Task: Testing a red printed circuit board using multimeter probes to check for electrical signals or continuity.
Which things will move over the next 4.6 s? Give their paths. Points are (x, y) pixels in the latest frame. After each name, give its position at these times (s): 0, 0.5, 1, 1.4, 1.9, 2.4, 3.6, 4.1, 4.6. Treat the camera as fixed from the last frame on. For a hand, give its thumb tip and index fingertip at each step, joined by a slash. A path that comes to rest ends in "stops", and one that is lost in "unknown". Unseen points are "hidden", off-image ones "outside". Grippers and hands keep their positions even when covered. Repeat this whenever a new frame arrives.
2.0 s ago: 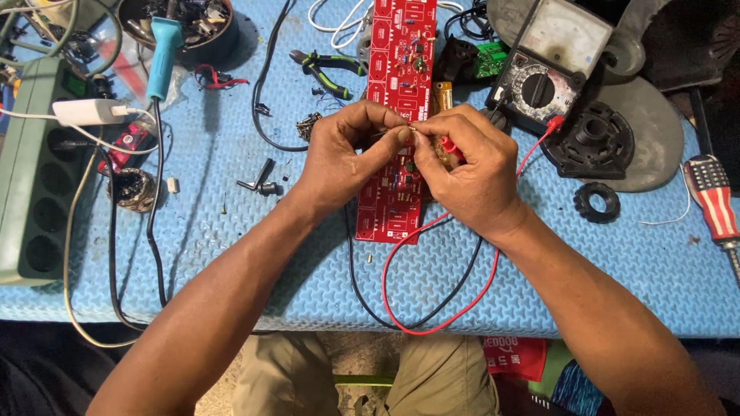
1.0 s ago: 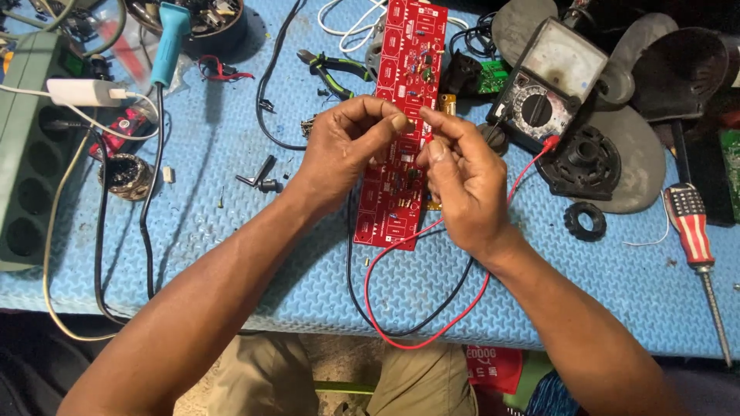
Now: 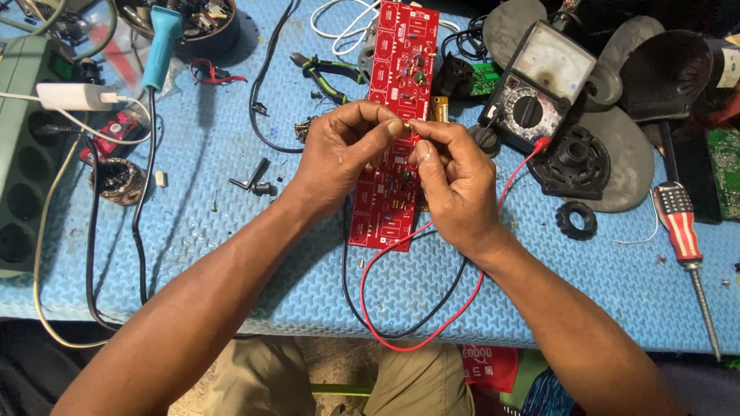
small beige resistor: (406, 124) (409, 124) (408, 125) (409, 123) (413, 120) (408, 122) (407, 128) (413, 143) (416, 147)
left hand: (397, 125)/(399, 126) (401, 126)/(401, 124) (399, 126)/(399, 126) (399, 125)/(401, 126) (392, 123)/(398, 121) (396, 127)/(400, 123) (396, 133)/(401, 133) (406, 141)/(408, 142) (409, 145)/(412, 145)
right hand: (426, 144)/(414, 124) (427, 141)/(414, 120) (426, 140)/(412, 122) (427, 139)/(413, 120) (432, 138)/(419, 118) (427, 139)/(415, 123) (424, 146)/(413, 126) (416, 151)/(419, 130) (416, 150)/(421, 143)

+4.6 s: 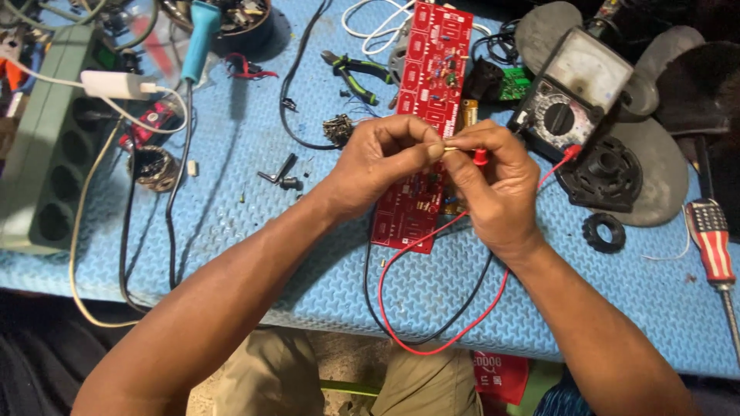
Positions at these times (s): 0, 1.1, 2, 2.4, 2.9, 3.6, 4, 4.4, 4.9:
red multimeter probe: (481, 161) (497, 161) (501, 163) (502, 165) (507, 162) (503, 166) stops
left hand: (442, 147)/(444, 147) (432, 134)/(439, 127) (443, 145)/(444, 142) (440, 140)/(444, 141) (439, 139)/(445, 137) (443, 146)/(446, 142) stops
right hand: (448, 152)/(454, 145) (444, 146)/(454, 138) (447, 148)/(467, 139) (451, 144)/(466, 140) (458, 142)/(472, 136) (451, 149)/(463, 142) stops

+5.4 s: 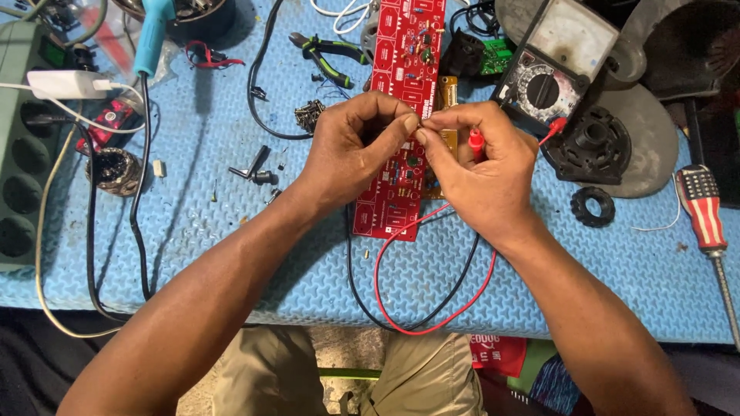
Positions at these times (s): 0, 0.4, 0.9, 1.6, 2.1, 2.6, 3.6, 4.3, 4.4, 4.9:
small beige resistor: (420, 125) (424, 124) (418, 125) (410, 108) (411, 114) stops
red multimeter probe: (476, 143) (478, 143) (476, 145) (465, 148) (451, 158) (452, 154) (455, 152) stops
left hand: (413, 119)/(419, 122) (414, 125)/(418, 123) (411, 123)/(413, 120) (398, 105)/(402, 110) (403, 110)/(410, 112) stops
right hand: (427, 129)/(435, 119) (430, 128)/(437, 121) (428, 128)/(435, 119) (447, 127)/(420, 107) (425, 139)/(411, 122) (427, 132)/(417, 112) stops

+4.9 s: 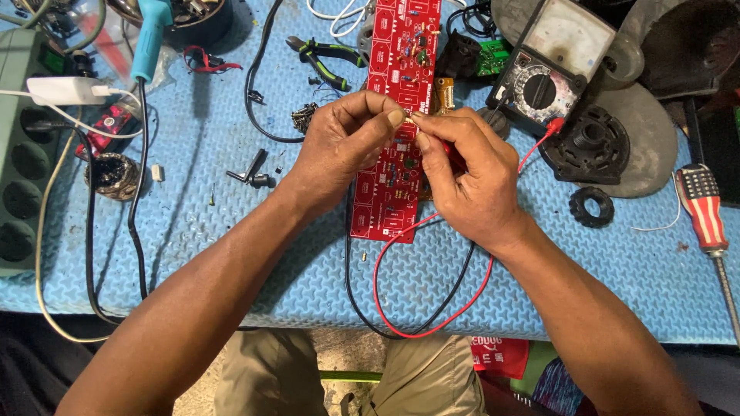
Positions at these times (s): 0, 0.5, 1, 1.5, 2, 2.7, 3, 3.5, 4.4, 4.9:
red multimeter probe: (450, 151) (463, 158) (463, 160) (459, 157) (455, 156) (451, 153) stops
left hand: (398, 117)/(405, 118) (399, 119)/(405, 119) (391, 115)/(402, 111) (391, 119)/(403, 113) (400, 123)/(405, 116) (399, 122)/(405, 117) (399, 124)/(405, 120) (399, 123)/(405, 119) (407, 129)/(411, 124) (407, 130)/(411, 124)

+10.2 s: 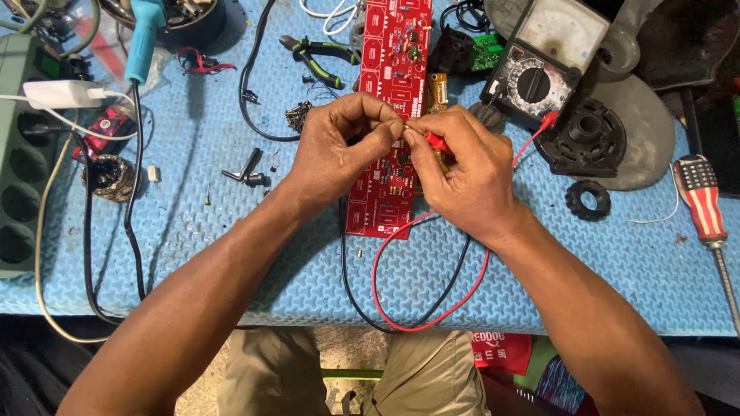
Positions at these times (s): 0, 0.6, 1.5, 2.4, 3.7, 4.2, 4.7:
left hand: (401, 127)/(403, 123) (393, 126)/(403, 116) (400, 123)/(404, 117) (398, 124)/(400, 123) (400, 119)/(403, 119) (389, 111)/(395, 115) (389, 111)/(396, 115)
right hand: (411, 127)/(407, 127) (411, 124)/(408, 125) (409, 128)/(406, 128) (410, 128)/(408, 129) (410, 125)/(409, 128) (429, 124)/(413, 104) (425, 131)/(403, 109)

